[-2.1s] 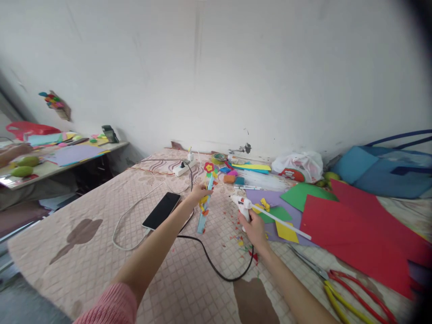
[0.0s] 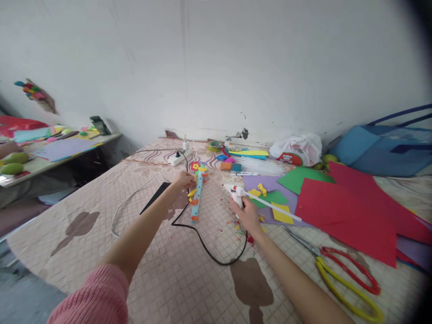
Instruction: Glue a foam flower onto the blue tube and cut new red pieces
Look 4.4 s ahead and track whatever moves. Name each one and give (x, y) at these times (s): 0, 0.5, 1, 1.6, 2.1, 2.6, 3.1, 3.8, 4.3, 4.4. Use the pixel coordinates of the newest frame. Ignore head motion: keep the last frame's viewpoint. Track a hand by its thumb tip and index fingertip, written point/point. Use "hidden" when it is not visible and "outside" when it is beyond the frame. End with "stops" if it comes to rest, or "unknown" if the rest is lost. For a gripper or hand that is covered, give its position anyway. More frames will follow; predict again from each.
white hot glue gun: (237, 193) (237, 193) (230, 193) (233, 198) (231, 193) (224, 182) stops
right hand: (233, 201)/(236, 206) (233, 201)/(235, 205) (228, 201)/(230, 201) (250, 212)/(248, 203) (234, 203)/(238, 204) (231, 190)/(232, 189) (332, 247)/(333, 250) (344, 257)/(341, 256) (266, 234)/(265, 233) (261, 234)/(262, 235)

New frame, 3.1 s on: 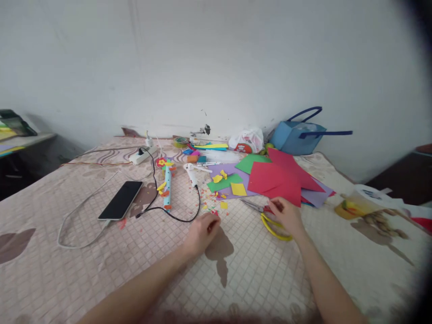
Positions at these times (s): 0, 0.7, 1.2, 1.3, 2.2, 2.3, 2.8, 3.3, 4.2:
scissors with red and yellow handles: (267, 215) (267, 215) (267, 215) (267, 215) (267, 215) (267, 215) (268, 217) (277, 210) (276, 209)
small yellow foam scrap: (224, 205) (225, 204) (222, 203) (220, 204) (231, 207) stops
left hand: (218, 224)/(221, 224) (223, 206)/(224, 205) (225, 206)/(220, 209) (224, 207)/(219, 210) (220, 211)/(220, 215) (221, 211)/(219, 218) (226, 217)/(220, 224) (224, 220)/(226, 221) (230, 203)/(232, 206)
right hand: (267, 203)/(269, 206) (274, 208)/(273, 209) (225, 204)/(225, 205) (221, 205)/(223, 207) (240, 196)/(239, 192) (253, 193)/(252, 194) (268, 222)/(273, 211) (276, 212)/(284, 208) (276, 211)/(284, 209)

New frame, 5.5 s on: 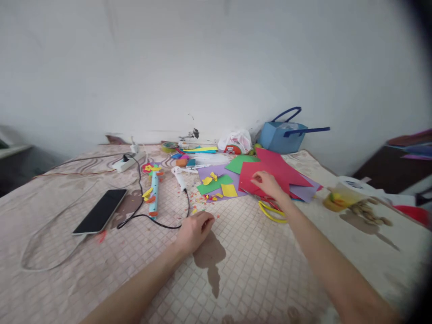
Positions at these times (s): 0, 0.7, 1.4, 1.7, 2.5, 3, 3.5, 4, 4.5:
small red rectangular sheet: hidden hidden hidden (251, 155) (223, 218) (223, 224) (223, 205) (227, 207) (228, 203)
left hand: (211, 221)/(214, 221) (215, 225)/(218, 227) (217, 227)/(219, 229) (215, 222)/(217, 225) (218, 218)/(215, 223) (208, 209)/(205, 214) (209, 209)/(202, 214) (214, 215)/(210, 215) (210, 227)/(215, 213)
right hand: (253, 180)/(252, 180) (239, 177)/(238, 174) (262, 178)/(263, 175) (258, 164)/(261, 165) (230, 210)/(229, 202) (229, 220)/(225, 215) (239, 199)/(231, 198) (228, 207)/(225, 208) (225, 208)/(229, 215)

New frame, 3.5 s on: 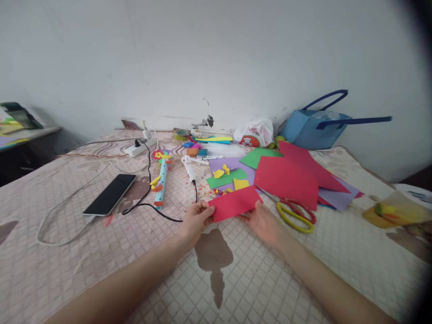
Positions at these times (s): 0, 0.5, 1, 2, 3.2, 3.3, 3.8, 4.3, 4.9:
small red rectangular sheet: (235, 203) (239, 206) (240, 201) (238, 207) (233, 203) (232, 201) (219, 211) (216, 206) (215, 211)
left hand: (217, 207)/(210, 210) (223, 214)/(218, 212) (217, 226)/(224, 212) (220, 213)/(214, 213) (221, 214)/(215, 216) (220, 213)/(214, 215) (222, 214)/(220, 215) (216, 206)/(215, 212) (218, 209)/(219, 211)
right hand: (255, 199)/(245, 197) (240, 206)/(236, 206) (237, 207)/(241, 215) (230, 208)/(229, 208) (233, 207)/(231, 212) (230, 211)/(228, 214) (231, 208)/(230, 221) (225, 218)/(227, 231) (224, 226)/(228, 232)

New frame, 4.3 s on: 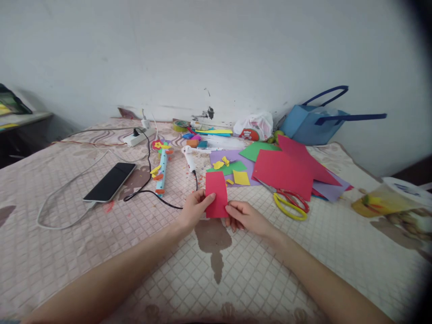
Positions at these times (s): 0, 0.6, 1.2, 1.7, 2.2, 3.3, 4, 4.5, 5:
scissors with red and yellow handles: (283, 199) (283, 199) (283, 199) (283, 199) (288, 188) (264, 202) stops
small red rectangular sheet: (217, 194) (216, 199) (218, 198) (219, 201) (222, 192) (234, 154) (229, 155) (231, 158) (234, 153)
left hand: (218, 194)/(216, 200) (220, 196)/(219, 199) (221, 200)/(218, 203) (224, 203)/(222, 204) (228, 194)/(226, 196) (245, 159)/(237, 155) (239, 162)/(236, 156) (236, 156)/(235, 152) (237, 154)/(239, 152)
right hand: (226, 206)/(227, 218) (225, 212)/(228, 219) (225, 210)/(230, 217) (285, 202)/(291, 197) (292, 193)/(295, 194) (256, 203)/(250, 204) (249, 207)/(247, 205) (248, 210)/(252, 207) (249, 205)/(248, 204)

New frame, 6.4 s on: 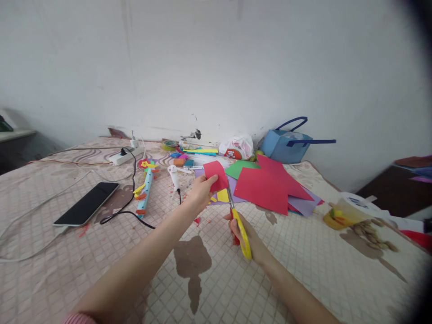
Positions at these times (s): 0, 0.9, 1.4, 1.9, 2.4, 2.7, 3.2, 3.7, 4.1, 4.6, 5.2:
small red rectangular sheet: (216, 176) (216, 176) (216, 176) (217, 178) (219, 177) (221, 177) (222, 178) (223, 178) (223, 178) stops
left hand: (219, 176)/(222, 175) (220, 176)/(220, 175) (219, 176)/(221, 175) (213, 173)/(217, 173) (218, 174)/(221, 175) (220, 175)/(223, 175) (222, 176)/(226, 177) (221, 176)/(223, 177) (223, 176)/(225, 177) (224, 177)/(227, 178) (225, 180)/(229, 179)
right hand: (229, 221)/(226, 220) (227, 220)/(228, 223) (227, 219)/(229, 226) (229, 219)/(228, 225) (234, 216)/(230, 226) (237, 216)/(230, 224) (236, 215)/(230, 222) (235, 215)/(232, 225) (234, 215)/(232, 224) (235, 215)/(233, 225) (239, 213)/(234, 223)

